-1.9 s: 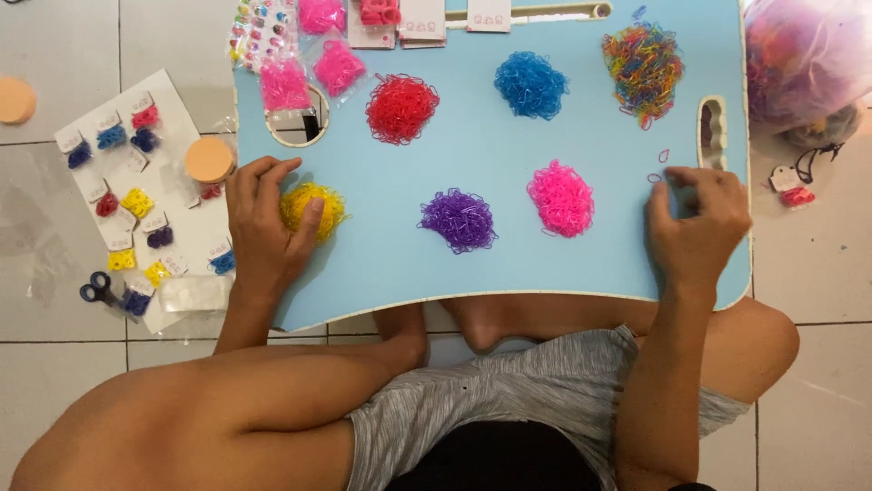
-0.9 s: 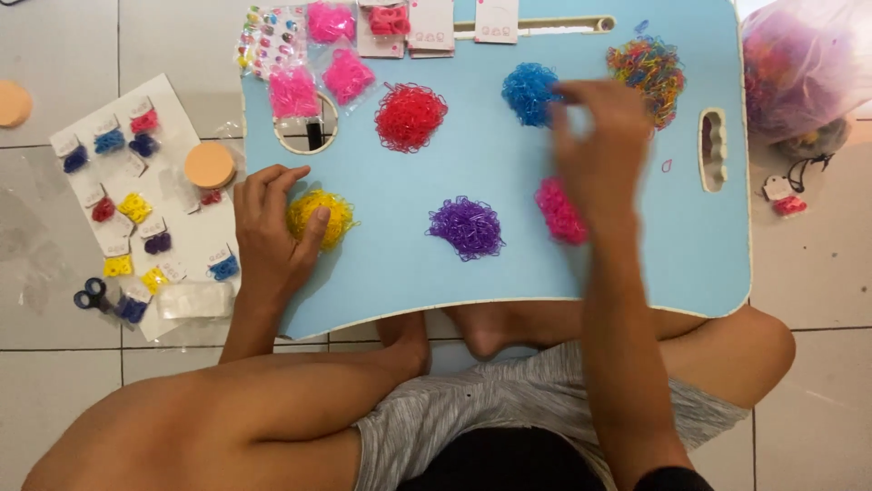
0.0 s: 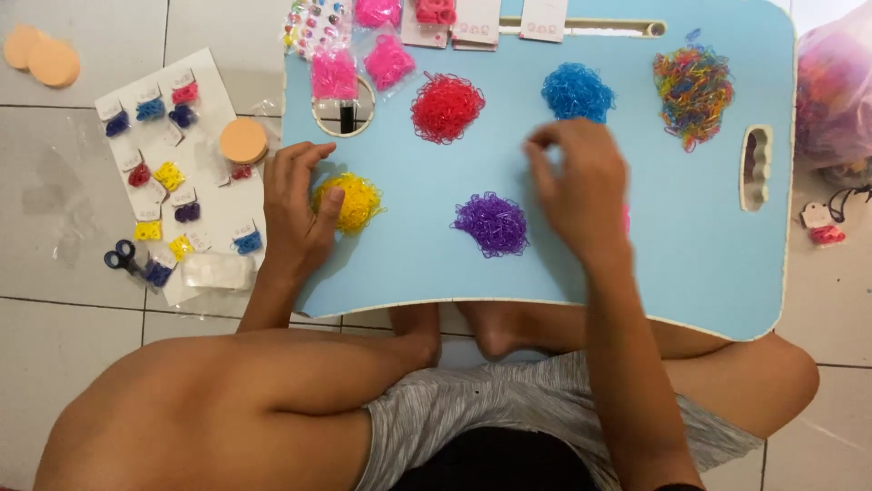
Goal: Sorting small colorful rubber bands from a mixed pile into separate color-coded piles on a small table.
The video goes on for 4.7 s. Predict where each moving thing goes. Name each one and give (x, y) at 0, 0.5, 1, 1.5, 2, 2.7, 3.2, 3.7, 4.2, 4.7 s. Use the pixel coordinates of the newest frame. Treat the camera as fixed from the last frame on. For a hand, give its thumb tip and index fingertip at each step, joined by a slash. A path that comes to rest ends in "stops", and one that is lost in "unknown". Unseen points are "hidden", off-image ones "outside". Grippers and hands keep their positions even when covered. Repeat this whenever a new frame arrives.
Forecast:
red rubber band: (525, 142) (422, 143) (422, 143) (422, 143) (422, 143) (422, 143) (422, 143) (439, 144) hidden hidden
red rubber band: hidden hidden hidden (709, 143) (698, 152) (460, 77) hidden hidden hidden hidden
right hand: (531, 146)/(533, 142) (642, 129)/(654, 106) (694, 154)/(705, 138) (708, 160)/(718, 146) (702, 163)/(705, 154) (469, 88)/(464, 74) (485, 197)/(483, 181) (432, 183)/(439, 146) (676, 145)/(709, 150) (712, 160)/(716, 149)

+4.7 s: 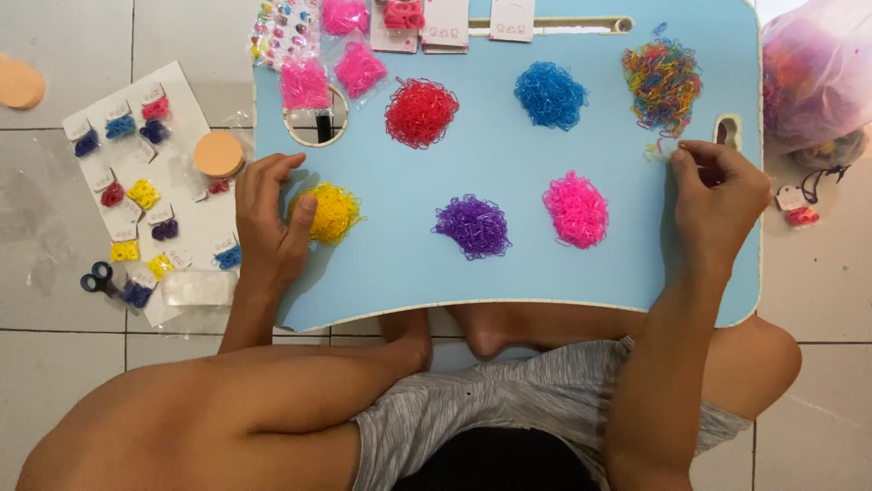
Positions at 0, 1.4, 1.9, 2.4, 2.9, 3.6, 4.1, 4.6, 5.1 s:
small clump of yellow rubber bands: (655, 153) (655, 153) (655, 153) (655, 153) (655, 153) (640, 152) (643, 161) (646, 171) (640, 170)
red rubber band: (662, 142) (662, 142) (662, 142) (662, 142) (662, 142) (645, 151) (635, 156) (650, 155) (650, 155)
left hand: (311, 192)/(304, 159) (321, 211)/(299, 165) (370, 259)/(372, 245) (342, 200)/(333, 199) (315, 198)/(314, 191) (316, 201)/(309, 184) (316, 201)/(309, 186) (320, 204)/(308, 184) (284, 216)/(254, 170)
right hand: (681, 155)/(685, 145) (660, 161)/(666, 149) (376, 255)/(373, 249) (427, 226)/(431, 211) (643, 169)/(669, 149) (655, 162)/(657, 161) (642, 162)/(646, 158) (654, 175)/(662, 167) (658, 172)/(663, 170)

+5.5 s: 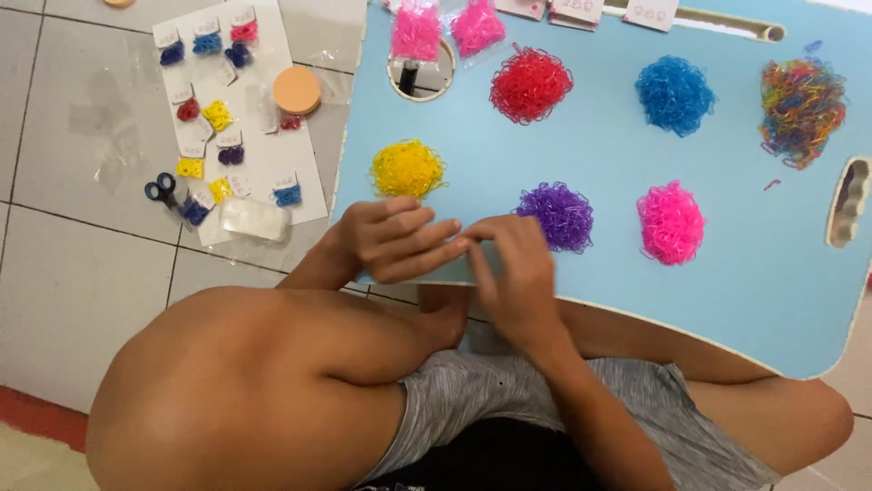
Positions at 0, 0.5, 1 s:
red rubber band: (773, 184) (683, 160) hidden
left hand: (452, 250)/(470, 242) (412, 147)/(407, 144) (414, 153)/(413, 153)
right hand: (466, 235)/(465, 239) (695, 188)/(693, 161) (773, 186)/(782, 180)

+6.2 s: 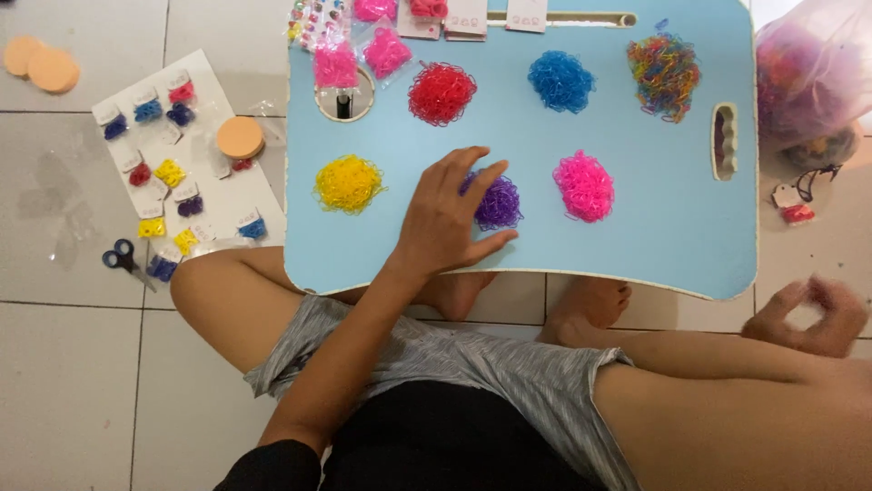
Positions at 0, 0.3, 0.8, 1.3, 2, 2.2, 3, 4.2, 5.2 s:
pile of purple rubber bands: (493, 202) (487, 206) (487, 203) (488, 203) (490, 205) (492, 204) (456, 191) (433, 191) (432, 192)
pile of pink rubber bands: (583, 187) (583, 187) (563, 191) (573, 195) (595, 198) (588, 196) (571, 206) (559, 181) (559, 181)
left hand: (515, 227)/(503, 164) (518, 227)/(513, 171) (515, 210)/(512, 187) (517, 215)/(514, 178) (518, 217)/(515, 178) (517, 215)/(517, 176) (477, 194)/(482, 187) (479, 183)/(463, 163) (575, 193)/(572, 163)
right hand: (811, 271)/(821, 262) (603, 242)/(619, 164) (541, 206)/(535, 179) (550, 202)/(543, 185) (570, 209)/(581, 163) (558, 219)/(561, 174) (538, 217)/(527, 200) (613, 134)/(611, 123) (649, 152)/(649, 147)

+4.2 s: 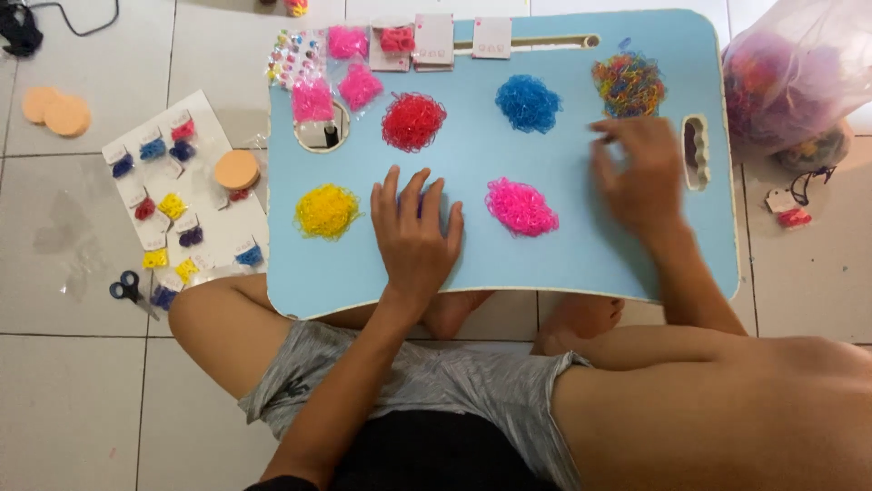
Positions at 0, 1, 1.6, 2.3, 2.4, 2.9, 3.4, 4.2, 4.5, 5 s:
red rubber band: hidden (619, 155) (602, 202) (602, 202) (601, 203) (597, 163) stops
red rubber band: hidden hidden (636, 122) (602, 191) (599, 198) (598, 158) stops
blue rubber band: hidden hidden hidden hidden hidden hidden hidden (655, 144) (649, 173) (649, 176)
yellow rubber band: hidden hidden hidden hidden hidden hidden hidden (656, 142) (652, 169) (649, 171)
left hand: (459, 197)/(442, 178) (555, 203)/(550, 174) (552, 203)/(546, 173) (551, 202)/(545, 170) (551, 202)/(545, 170) (556, 207)/(557, 190) (554, 207)/(556, 180) stops
right hand: (590, 144)/(587, 134) (626, 161)/(626, 156) (644, 152)/(644, 122) (619, 203)/(611, 195) (610, 213)/(606, 197) (607, 159)/(606, 155) (657, 128)/(661, 118) (663, 152)/(667, 142) (660, 179)/(661, 166) (685, 191)/(681, 173)

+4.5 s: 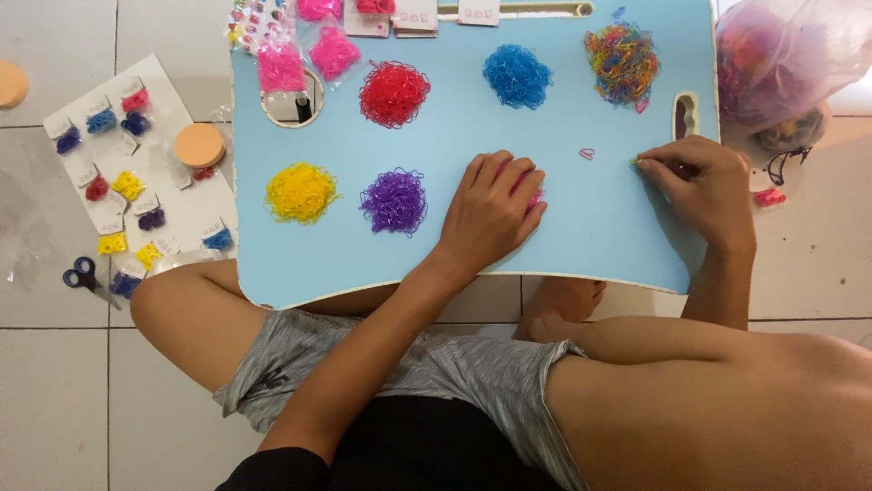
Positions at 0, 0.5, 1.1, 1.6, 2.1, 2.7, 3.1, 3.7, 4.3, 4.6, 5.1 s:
yellow rubber band: (638, 160) (635, 161) (646, 160) (647, 167) (680, 210) hidden hidden hidden hidden hidden hidden
pink rubber band: (642, 105) (642, 105) (642, 105) (642, 105) (642, 105) (642, 111) (641, 129) (590, 145) stops
right hand: (646, 169)/(647, 156) (671, 182)/(667, 164) (657, 165)/(656, 158) (658, 178)/(658, 165) (691, 209)/(695, 192) (653, 117)/(652, 106) (647, 130)/(650, 106) (601, 146)/(600, 139) (655, 115)/(663, 94) (645, 113)/(650, 102) (660, 116)/(664, 108)

